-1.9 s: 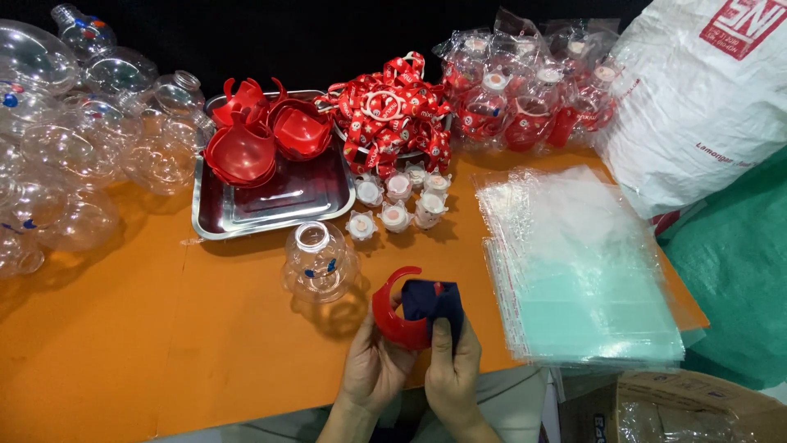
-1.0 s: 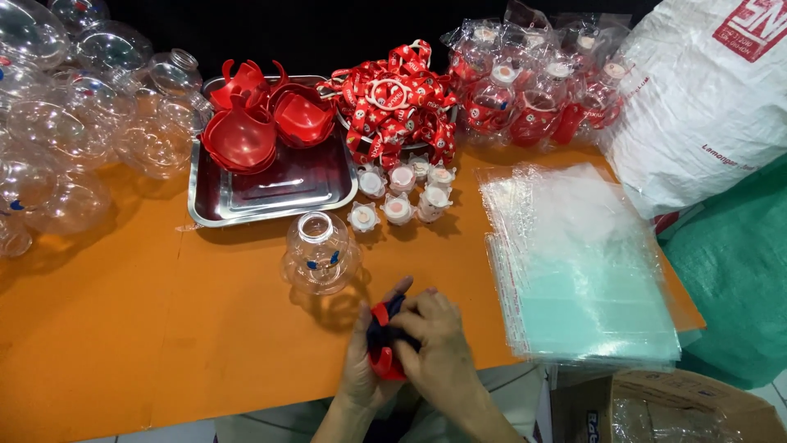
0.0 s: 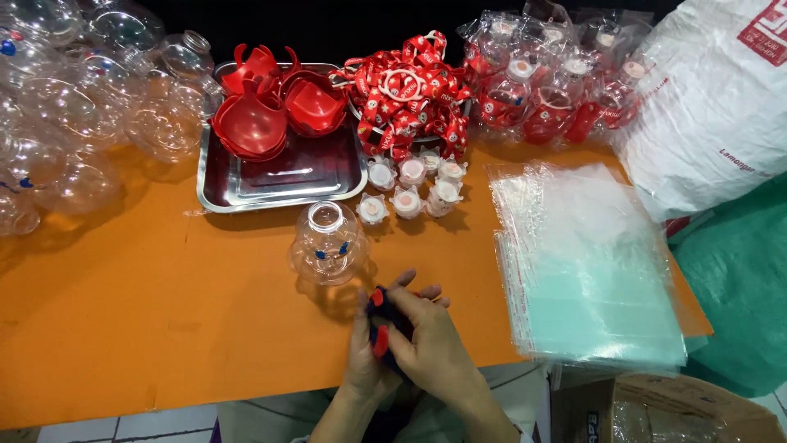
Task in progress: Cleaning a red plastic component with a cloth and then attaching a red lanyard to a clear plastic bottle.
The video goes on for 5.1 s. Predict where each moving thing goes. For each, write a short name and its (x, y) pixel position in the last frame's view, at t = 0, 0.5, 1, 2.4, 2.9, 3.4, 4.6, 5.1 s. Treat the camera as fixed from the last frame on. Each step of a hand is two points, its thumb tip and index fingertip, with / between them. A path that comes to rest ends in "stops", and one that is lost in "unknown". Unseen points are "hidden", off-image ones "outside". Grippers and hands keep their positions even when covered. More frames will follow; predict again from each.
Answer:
red plastic cape-shaped piece: (380, 327) (382, 323) (410, 312) (416, 303) (413, 315) (414, 330) (417, 321) (401, 306)
navy blue cloth: (387, 322) (392, 334) (437, 330) (444, 274) (436, 285) (453, 310) (455, 282) (401, 307)
left hand: (360, 293)/(414, 275) (360, 290)/(415, 278) (379, 294)/(403, 293) (390, 302)/(426, 287) (386, 298)/(414, 277) (383, 306)/(392, 322) (383, 292)/(433, 285) (370, 287)/(427, 284)
right hand: (385, 322)/(377, 320) (384, 339)/(381, 335) (405, 341)/(396, 305) (450, 293)/(445, 260) (440, 286)/(432, 296) (431, 290)/(438, 319) (437, 286)/(465, 263) (408, 340)/(390, 318)

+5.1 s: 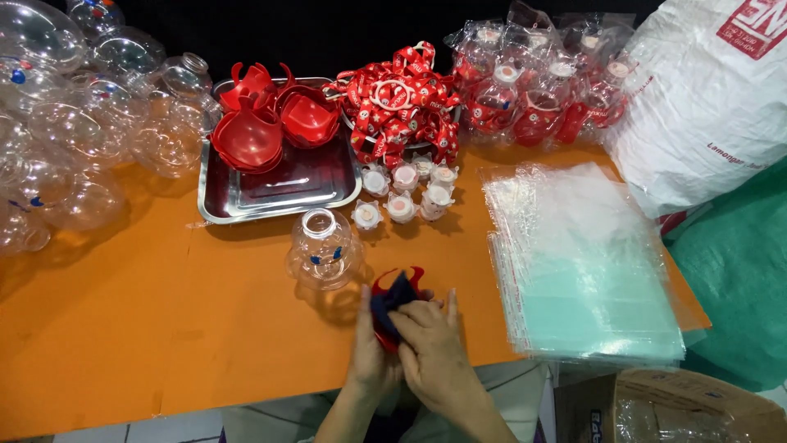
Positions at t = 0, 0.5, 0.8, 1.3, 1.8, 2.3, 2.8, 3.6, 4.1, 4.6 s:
red plastic cape-shaped piece: (396, 308) (397, 302) (398, 311) (397, 321) (401, 326) (411, 268) (397, 269) (388, 290) (385, 294) (386, 299)
navy blue cloth: (392, 306) (394, 305) (411, 303) (439, 317) (451, 284) stops
clear snowman-shaped bottle: (325, 250) (325, 250) (325, 250) (325, 250) (325, 250) (325, 250) (343, 279) (351, 317) (356, 320) (358, 325)
left hand: (365, 290)/(421, 286) (370, 290)/(425, 288) (373, 292)/(420, 285) (378, 301)/(406, 282) (393, 309)/(400, 291) (366, 276)/(279, 228) (369, 307)/(340, 255) (359, 345)/(360, 270) (365, 349)/(364, 265) (358, 354)/(365, 274)
right hand: (402, 339)/(384, 319) (397, 345)/(387, 314) (400, 334)/(403, 317) (438, 329)/(438, 317) (412, 313)/(399, 282) (432, 269)/(427, 240) (425, 277)/(421, 241) (400, 297)/(388, 274) (395, 300)/(388, 287) (393, 307)/(391, 293)

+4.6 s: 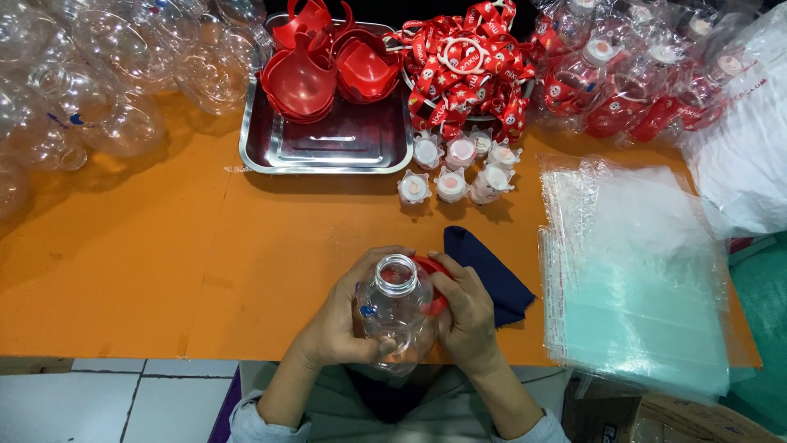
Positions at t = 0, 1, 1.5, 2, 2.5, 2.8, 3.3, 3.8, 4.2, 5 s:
red plastic cape-shaped piece: (423, 283) (414, 287) (406, 292) (410, 293) (418, 277) (410, 269) (393, 258) (392, 255) stops
clear snowman-shaped bottle: (397, 311) (391, 305) (401, 299) (406, 298) (408, 281) (407, 274) (394, 267) stops
left hand: (395, 342)/(410, 256) (395, 345)/(406, 268) (413, 328)/(402, 263) (412, 319)/(408, 256) (418, 343)/(393, 250) (425, 330)/(382, 242) (412, 309)/(359, 232) (410, 314)/(372, 237) (417, 312)/(372, 237) (412, 308)/(370, 235)
right hand: (430, 293)/(429, 277) (440, 288)/(426, 262) (438, 289)/(420, 265) (446, 288)/(438, 265) (446, 278)/(437, 251) (444, 305)/(436, 244) (393, 308)/(413, 229) (399, 303)/(426, 241) stops

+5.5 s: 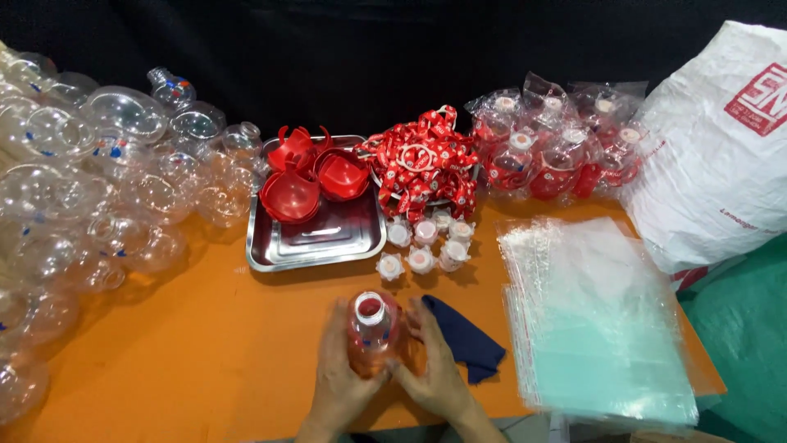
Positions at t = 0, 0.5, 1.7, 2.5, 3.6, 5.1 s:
red lanyard with white ring: (416, 158) (416, 158) (416, 158) (416, 158) (489, 130) (414, 345)
left hand: (396, 362)/(343, 302) (398, 352)/(347, 294) (387, 344)/(336, 288) (380, 212)/(374, 195) (450, 142)/(452, 119) (388, 367)/(395, 328)
right hand: (386, 361)/(413, 301) (389, 344)/(413, 292) (427, 275)/(431, 250) (443, 167)/(452, 157) (511, 129)/(500, 130) (430, 314)/(403, 337)

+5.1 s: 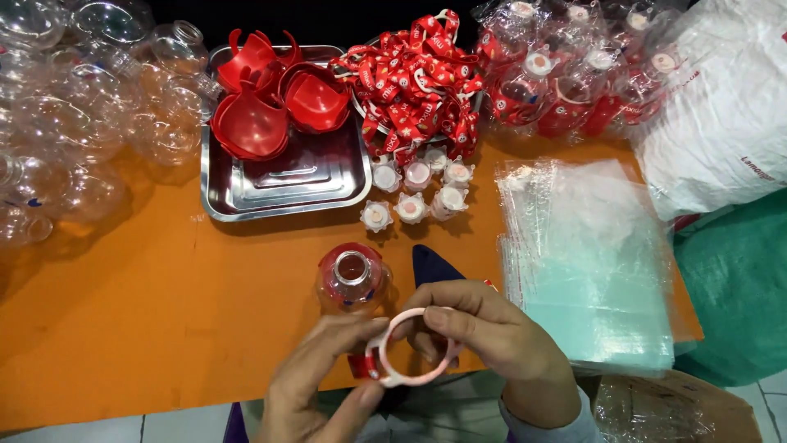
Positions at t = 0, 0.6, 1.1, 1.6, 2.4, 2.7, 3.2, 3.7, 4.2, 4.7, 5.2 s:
red lanyard with white ring: (408, 349) (329, 320) (319, 317) (324, 319) (371, 359) (389, 328) (390, 314) (379, 308) (399, 317) (380, 337) (367, 333)
left hand: (379, 378)/(385, 324) (132, 337)/(133, 315) (145, 314)/(139, 301) (181, 347)/(167, 302) (361, 387)/(379, 358) (344, 347)/(342, 345) (261, 331)/(243, 324) (219, 323)/(238, 319) (251, 362)/(249, 325) (361, 341)/(367, 340) (352, 334)/(356, 321)
right hand: (428, 313)/(394, 335) (494, 285)/(496, 301) (482, 290)/(472, 296) (479, 297)/(468, 293) (374, 367)/(369, 336) (437, 299)/(446, 298) (512, 280)/(486, 265) (566, 258)/(539, 230) (461, 308)/(449, 281) (401, 334)/(401, 282) (385, 319)/(386, 327)

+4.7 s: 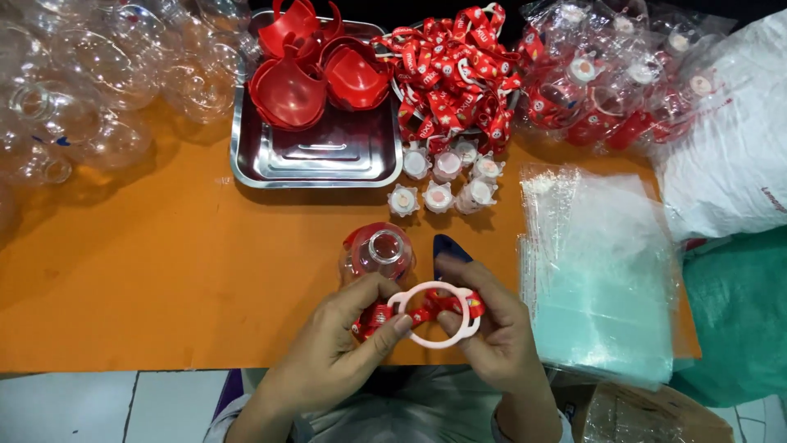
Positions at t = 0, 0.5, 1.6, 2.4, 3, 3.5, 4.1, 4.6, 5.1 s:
red lanyard with white ring: (424, 314) (402, 311) (386, 288) (388, 293) (391, 308) (389, 310) stops
left hand: (409, 315)/(411, 315) (389, 309)/(391, 298) (367, 249)/(363, 254) (365, 258)/(367, 251) (354, 260)/(359, 267) (351, 262)/(363, 263) (350, 265)/(353, 282) (352, 284)/(348, 286) (355, 269)/(367, 255)
right hand: (440, 314)/(442, 263) (420, 299)/(418, 307) (413, 248)/(413, 268) (410, 245)/(418, 266) (413, 254)/(432, 281) (414, 259)/(420, 282) (416, 263)/(421, 286) (415, 273)/(410, 284) (417, 277)/(413, 288)

